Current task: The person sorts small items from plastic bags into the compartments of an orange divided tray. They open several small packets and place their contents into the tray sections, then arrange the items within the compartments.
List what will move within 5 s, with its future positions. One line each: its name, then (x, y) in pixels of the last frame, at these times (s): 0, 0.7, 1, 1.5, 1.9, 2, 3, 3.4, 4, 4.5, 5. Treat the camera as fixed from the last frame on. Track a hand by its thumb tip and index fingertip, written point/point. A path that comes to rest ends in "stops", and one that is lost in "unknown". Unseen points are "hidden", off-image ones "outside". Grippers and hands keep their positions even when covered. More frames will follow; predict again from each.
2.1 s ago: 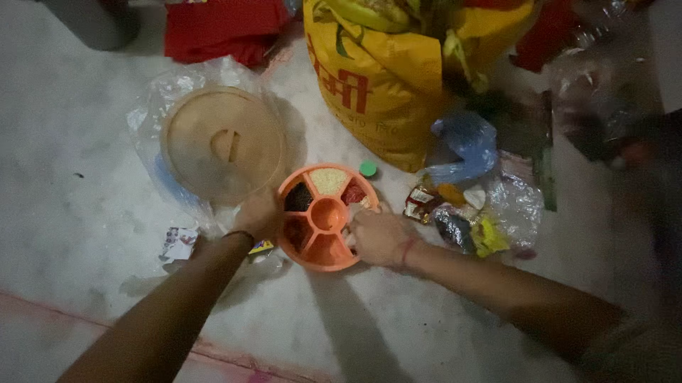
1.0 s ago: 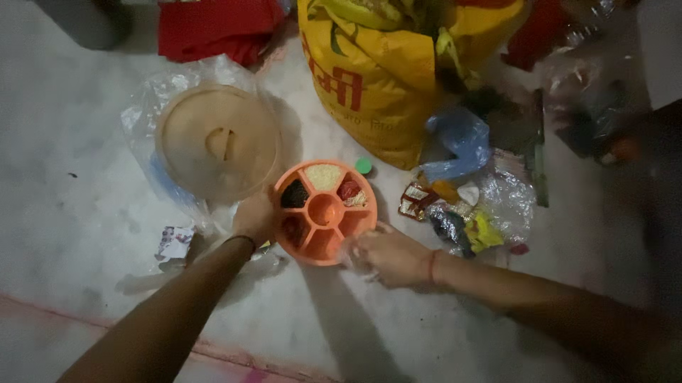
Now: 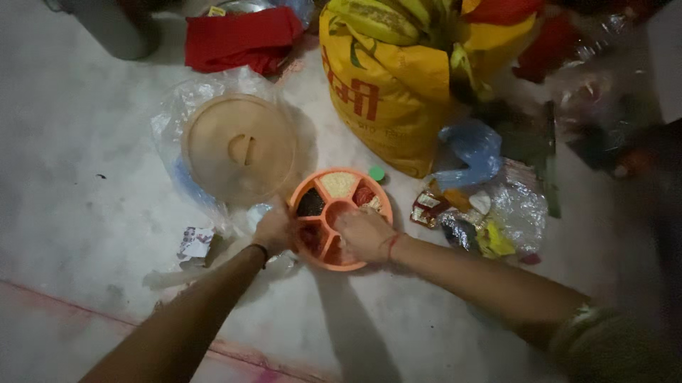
orange divided tray: (340, 218) (352, 203) (352, 203) (352, 203) (352, 203) (352, 203) (352, 203) (352, 203) (347, 200) stops
crumpled translucent plastic scrap: hidden hidden (413, 304) (423, 293) (415, 296) (412, 297) (400, 291) (371, 242) (334, 240) (335, 233) hidden
red and yellow thread: (311, 237) (318, 219) (322, 210) (329, 192) (329, 192) (327, 192) (324, 136) (231, 181) (236, 189) stops
left hand: (298, 245)/(282, 205) (337, 242)/(334, 243) (345, 234)/(341, 237) (294, 198)/(291, 185) (288, 213)/(290, 206) (303, 208)/(307, 197) (329, 148)/(317, 134) (281, 194)/(273, 184) (300, 238)/(297, 223) (302, 237)/(296, 218) (301, 235)/(296, 214)
right hand: (346, 245)/(347, 231) (421, 293)/(420, 290) (417, 312)/(409, 303) (427, 297)/(424, 291) (424, 299)/(416, 293) (423, 299)/(415, 291) (405, 291)/(398, 285) (371, 246)/(369, 238) (329, 238)/(333, 232) (340, 236)/(336, 233) (341, 265)/(338, 253)

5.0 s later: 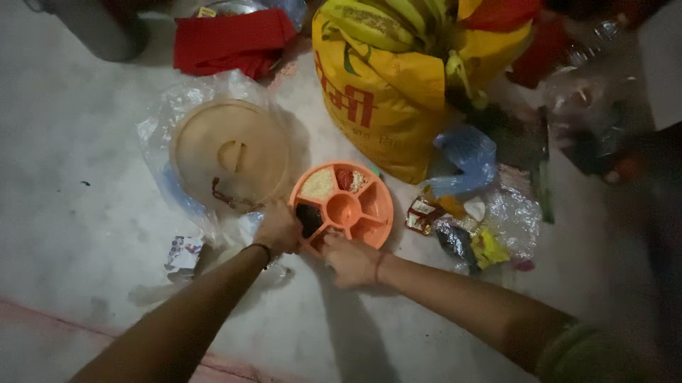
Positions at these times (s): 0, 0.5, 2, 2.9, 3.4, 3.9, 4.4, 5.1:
crumpled translucent plastic scrap: hidden hidden (365, 221) (361, 240) (359, 233) (367, 236) (375, 238) (373, 239)
left hand: (297, 245)/(291, 222) (301, 226)/(290, 214) (302, 236)/(299, 232) (301, 220)/(291, 207) (322, 261)/(349, 264) (347, 251)/(369, 248) (344, 246)/(368, 246) (348, 245)/(372, 242)
right hand: (337, 276)/(334, 263) (351, 259)/(333, 254) (373, 227)/(363, 224) (369, 254)/(358, 242) (369, 257)/(361, 246) (376, 252)/(362, 243) (382, 245)/(367, 236) (382, 240)/(369, 229)

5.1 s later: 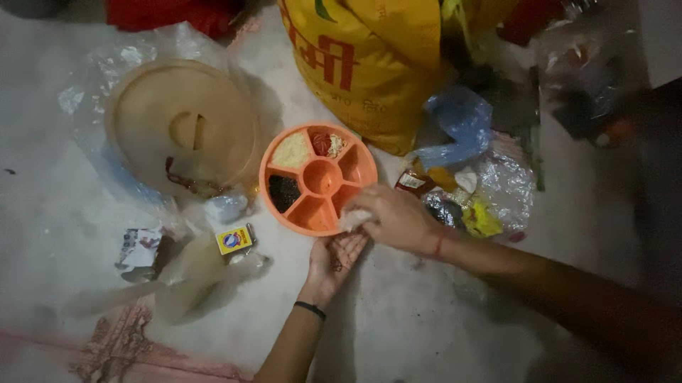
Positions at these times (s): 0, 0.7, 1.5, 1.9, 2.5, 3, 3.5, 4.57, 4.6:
crumpled translucent plastic scrap: (355, 219) (345, 216) (339, 215) (354, 224) (369, 204) (372, 203) (358, 162) (342, 176) (342, 176)
left hand: (327, 225)/(354, 222) (329, 226)/(352, 223) (325, 223)/(349, 221) (324, 224)/(347, 223) (340, 233)/(351, 241) (282, 122)/(312, 130) (351, 148)/(325, 128) (324, 176)/(325, 169) (325, 177)/(325, 169)
right hand: (365, 220)/(351, 208) (344, 218)/(347, 216) (353, 210)/(333, 209) (367, 220)/(350, 217) (381, 206)/(370, 203) (381, 204)/(371, 203) (355, 169)/(356, 161) (338, 192)/(339, 167) (340, 194)/(340, 169)

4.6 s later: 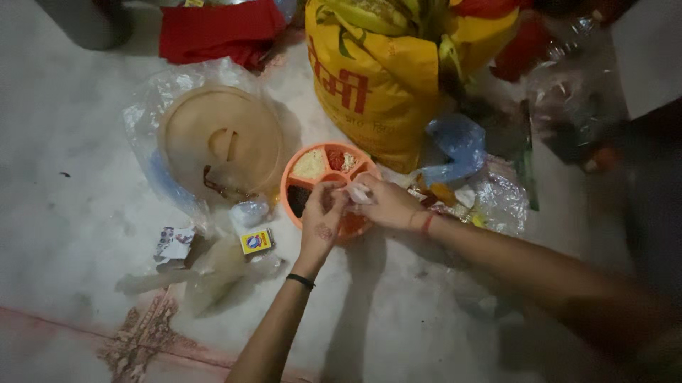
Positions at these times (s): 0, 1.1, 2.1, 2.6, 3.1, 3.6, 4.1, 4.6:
crumpled translucent plastic scrap: (357, 194) (365, 203) (354, 225) (363, 237) (351, 164) (374, 202) (353, 224) (362, 233)
left hand: (343, 193)/(343, 187) (339, 232)/(308, 176) (319, 225)/(306, 175) (331, 213)/(309, 175) (339, 182)/(334, 173) (337, 222)/(289, 175) (336, 235)/(282, 190) (339, 237)/(283, 187)
right hand: (355, 209)/(355, 188) (360, 206)/(354, 182) (362, 236)/(348, 226) (390, 252)/(369, 239) (359, 175)/(368, 146) (376, 200)/(378, 192) (355, 222)/(356, 222) (369, 234)/(365, 243)

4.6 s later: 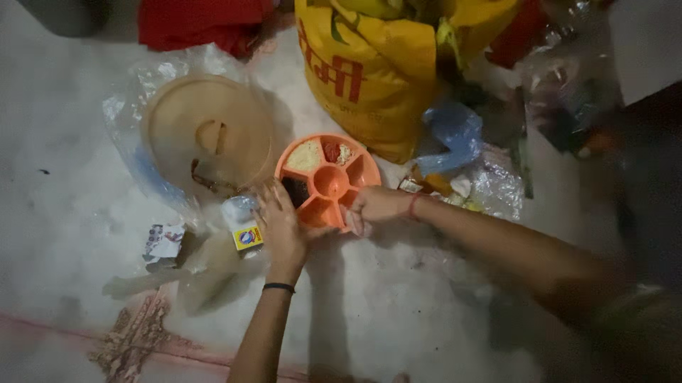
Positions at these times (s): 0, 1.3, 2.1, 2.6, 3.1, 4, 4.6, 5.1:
crumpled translucent plastic scrap: (357, 222) (253, 202) (243, 212) stops
red and gold foil packet: (412, 185) (412, 185) (412, 185) (405, 204) (353, 211) (361, 207) (362, 210) (369, 220)
clear plastic bag of black and yellow packets: (486, 194) (470, 204) (474, 220) (475, 220) (475, 220) (462, 230) (469, 216) (469, 216)
small packet of orange-yellow powder: (438, 183) (438, 183) (438, 183) (438, 183) (438, 183) (438, 183) (420, 188) (417, 190)
left hand: (334, 227)/(274, 178) (255, 209)/(233, 180) (353, 245)/(360, 220) (361, 257)/(356, 209) (347, 229)/(335, 206) (343, 231)/(342, 230) (347, 237)/(344, 231) (356, 241)/(350, 241)
right hand: (364, 223)/(360, 233) (448, 232)/(459, 203) (437, 231)/(447, 227) (408, 213)/(408, 205) (365, 203)/(368, 193) (462, 228)/(472, 209) (423, 224)/(413, 198) (398, 221)/(387, 209)

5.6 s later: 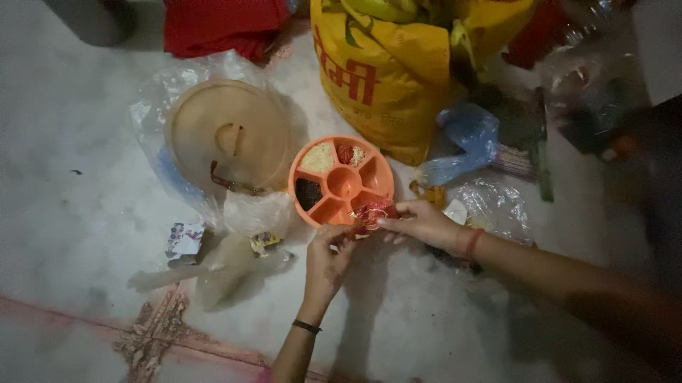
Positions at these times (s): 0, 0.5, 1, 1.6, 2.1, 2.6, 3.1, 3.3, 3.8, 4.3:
red and gold foil packet: (371, 217) (359, 229) (353, 230) (362, 234) (363, 228) (364, 229) (372, 215) (391, 173) (343, 178) (358, 164)
left hand: (356, 241)/(353, 232) (360, 237)/(346, 219) (353, 234)/(353, 224) (354, 233)/(353, 227) (355, 229)/(353, 221) (357, 232)/(356, 224) (358, 233)/(354, 224) (354, 233)/(347, 219) (342, 232)/(337, 223) (342, 232)/(338, 224)
right hand: (381, 225)/(377, 224) (372, 236)/(369, 220) (361, 228)/(364, 216) (379, 229)/(364, 226) (375, 227)/(369, 215) (372, 219)/(372, 218) (382, 204)/(378, 196) (399, 162)/(397, 154) (348, 168)/(350, 160) (363, 154)/(364, 146)

